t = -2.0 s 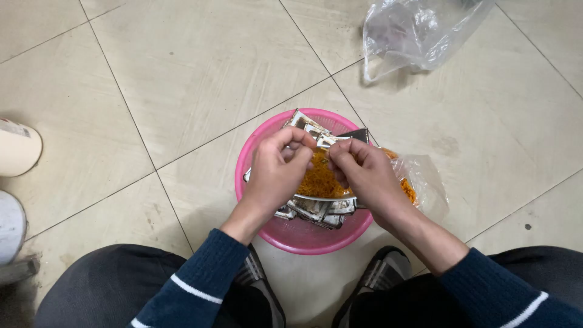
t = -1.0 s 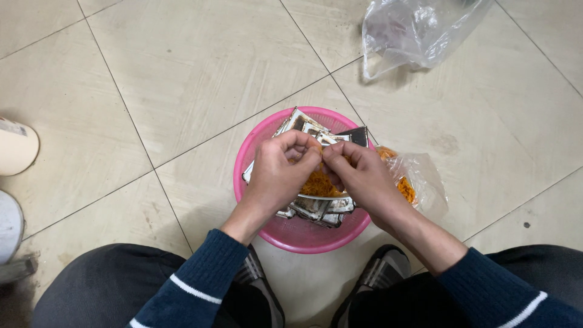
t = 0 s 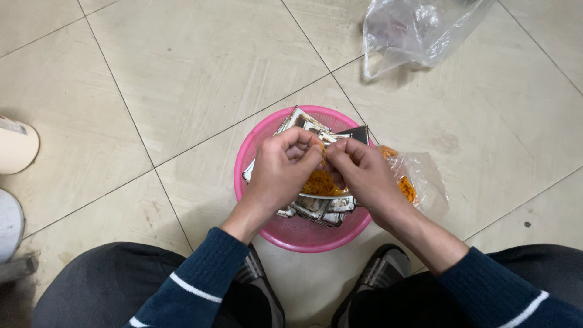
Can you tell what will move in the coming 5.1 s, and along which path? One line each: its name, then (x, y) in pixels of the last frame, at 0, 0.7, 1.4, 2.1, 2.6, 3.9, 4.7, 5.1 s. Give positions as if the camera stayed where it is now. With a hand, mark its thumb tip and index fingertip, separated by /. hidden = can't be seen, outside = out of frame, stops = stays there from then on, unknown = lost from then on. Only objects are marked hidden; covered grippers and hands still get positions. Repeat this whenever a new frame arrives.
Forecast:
bunch of orange shredded strands: (324, 151) (324, 151) (324, 151) (328, 153) (337, 151) (338, 152) (327, 157) (326, 155)
left hand: (322, 151)/(324, 149) (322, 153)/(325, 152) (320, 150)/(323, 147) (323, 156)/(325, 155) (307, 142)/(309, 140) (311, 154)/(316, 152) (322, 169)/(321, 161) (317, 155)/(322, 153)
right hand: (331, 155)/(323, 159) (331, 154)/(323, 160) (326, 152)/(323, 161) (332, 156)/(326, 160) (340, 153)/(332, 159) (345, 150)/(337, 158) (332, 155)/(319, 146) (338, 155)/(327, 150)

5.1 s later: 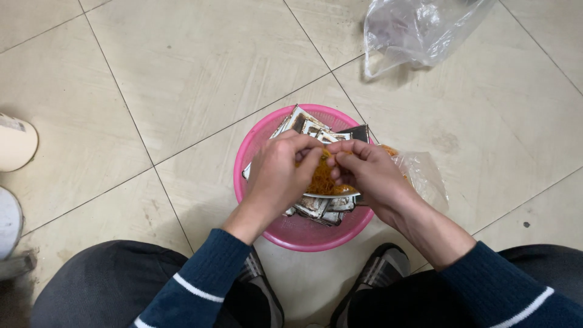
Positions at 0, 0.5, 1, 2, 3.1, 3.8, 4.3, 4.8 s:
bunch of orange shredded strands: (326, 156) (327, 153) (328, 153) (340, 151) (348, 159) (334, 161) (337, 159) (346, 158)
left hand: (318, 156)/(323, 153) (320, 157)/(328, 145) (322, 158)/(321, 158) (316, 152)/(315, 155) (309, 154)/(312, 155) (322, 165)/(323, 161) (315, 160)/(314, 161) (316, 159)/(313, 160)
right hand: (338, 155)/(327, 151) (333, 156)/(327, 160) (325, 159)/(323, 155) (343, 150)/(339, 151) (353, 138)/(336, 145) (338, 161)/(322, 151) (348, 157)/(333, 150) (350, 145)/(335, 145)

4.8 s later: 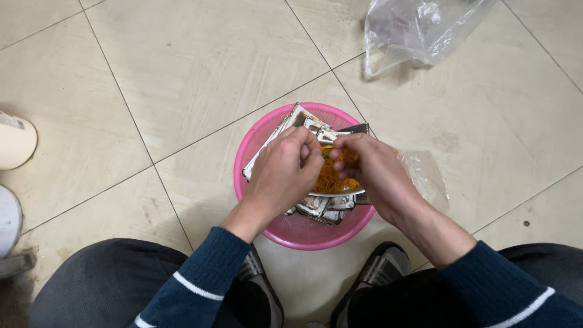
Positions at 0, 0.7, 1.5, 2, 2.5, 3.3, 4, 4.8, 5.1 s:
bunch of orange shredded strands: (346, 157) (330, 148) (326, 148) (324, 149) (327, 150) (338, 151) (336, 148) (332, 148) (330, 148)
left hand: (316, 158)/(313, 159) (322, 160)/(321, 162) (322, 152)/(323, 151) (319, 155)/(320, 153) (315, 149)/(317, 148) (291, 130)/(295, 126) (320, 152)/(320, 150) (326, 157)/(321, 161) (323, 154)/(321, 159)
right hand: (350, 144)/(336, 144) (335, 144)/(330, 145) (327, 151)/(322, 155) (328, 150)/(323, 160) (334, 153)/(326, 159) (348, 152)/(339, 158) (348, 146)/(337, 151) (334, 146)/(327, 148) (336, 143)/(331, 148)

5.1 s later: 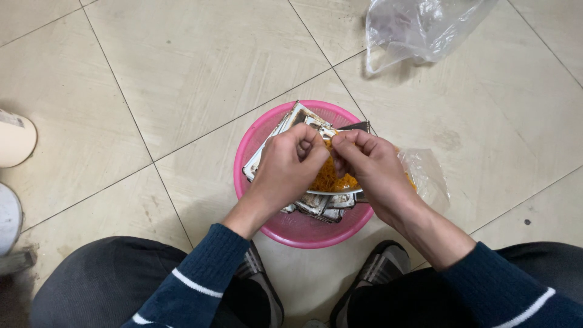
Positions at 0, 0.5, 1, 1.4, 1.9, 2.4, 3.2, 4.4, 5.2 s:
bunch of orange shredded strands: (331, 146) (344, 146) (345, 150) (334, 146) (328, 147) (326, 147) (326, 148) (341, 146) (343, 152)
left hand: (323, 152)/(321, 157) (321, 146)/(320, 153) (309, 132)/(314, 139) (319, 143)/(316, 153) (325, 148)/(325, 146) (322, 146)/(323, 145) (319, 151)/(318, 152) (301, 134)/(305, 130) (306, 147)/(306, 149)
right hand: (336, 141)/(331, 146) (339, 143)/(337, 140) (330, 148)/(328, 153) (341, 145)/(336, 149) (335, 152)/(326, 155) (332, 154)/(322, 159) (333, 148)/(325, 155) (346, 152)/(338, 160) (347, 150)/(339, 159)

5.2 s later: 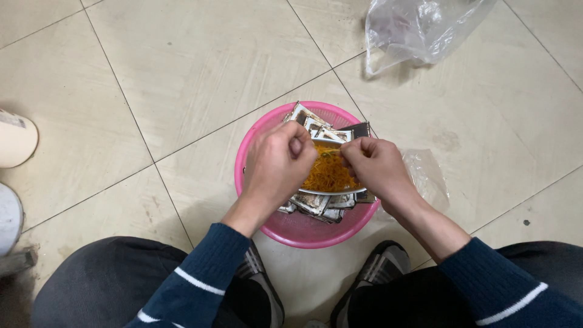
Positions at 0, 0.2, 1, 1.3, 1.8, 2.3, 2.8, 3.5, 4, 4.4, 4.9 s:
bunch of orange shredded strands: (343, 152) (353, 153) (352, 156) (350, 155) (340, 156) (334, 156) (333, 155) (344, 154) (328, 152) stops
left hand: (306, 148)/(306, 149) (311, 155)/(304, 157) (309, 157)/(311, 161) (314, 160)/(304, 175) (317, 155)/(315, 161) (324, 162)/(322, 159) (317, 152)/(318, 148) (308, 143)/(312, 140) (318, 151)/(321, 149) (321, 150)/(322, 149) (324, 151)/(323, 152)
right hand: (347, 151)/(339, 160) (344, 155)/(342, 161) (354, 134)/(339, 150) (355, 136)/(337, 143) (343, 145)/(331, 140) (337, 151)/(328, 140) (341, 152)/(327, 146) (338, 153)/(330, 146) (330, 152)/(325, 154) (332, 146)/(325, 152) (330, 147)/(323, 153)

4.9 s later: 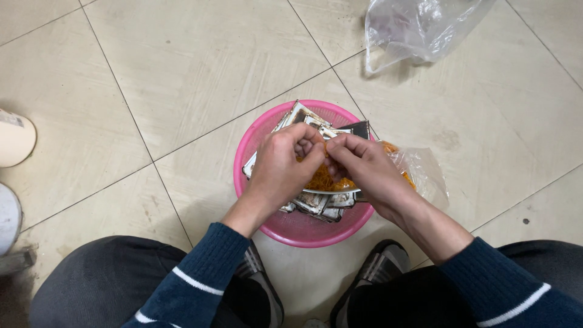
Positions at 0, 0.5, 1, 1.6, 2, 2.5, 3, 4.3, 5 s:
bunch of orange shredded strands: (326, 149) (325, 149) (327, 148) (330, 145) (328, 149) (331, 152) (336, 151) (347, 154) (331, 159)
left hand: (323, 151)/(322, 152) (323, 153)/(322, 154) (325, 155)/(322, 156) (327, 153)/(323, 156) (323, 153)/(316, 154) (318, 155)/(314, 154) (308, 154)/(315, 150) (311, 156)/(312, 156) (316, 163)/(319, 162)
right hand: (330, 147)/(322, 153) (327, 148)/(322, 158) (328, 150)/(326, 156) (333, 148)/(331, 155) (327, 149)/(329, 160) (340, 149)/(334, 154) (343, 146)/(337, 152) (349, 133)/(330, 141) (329, 159)/(317, 145)

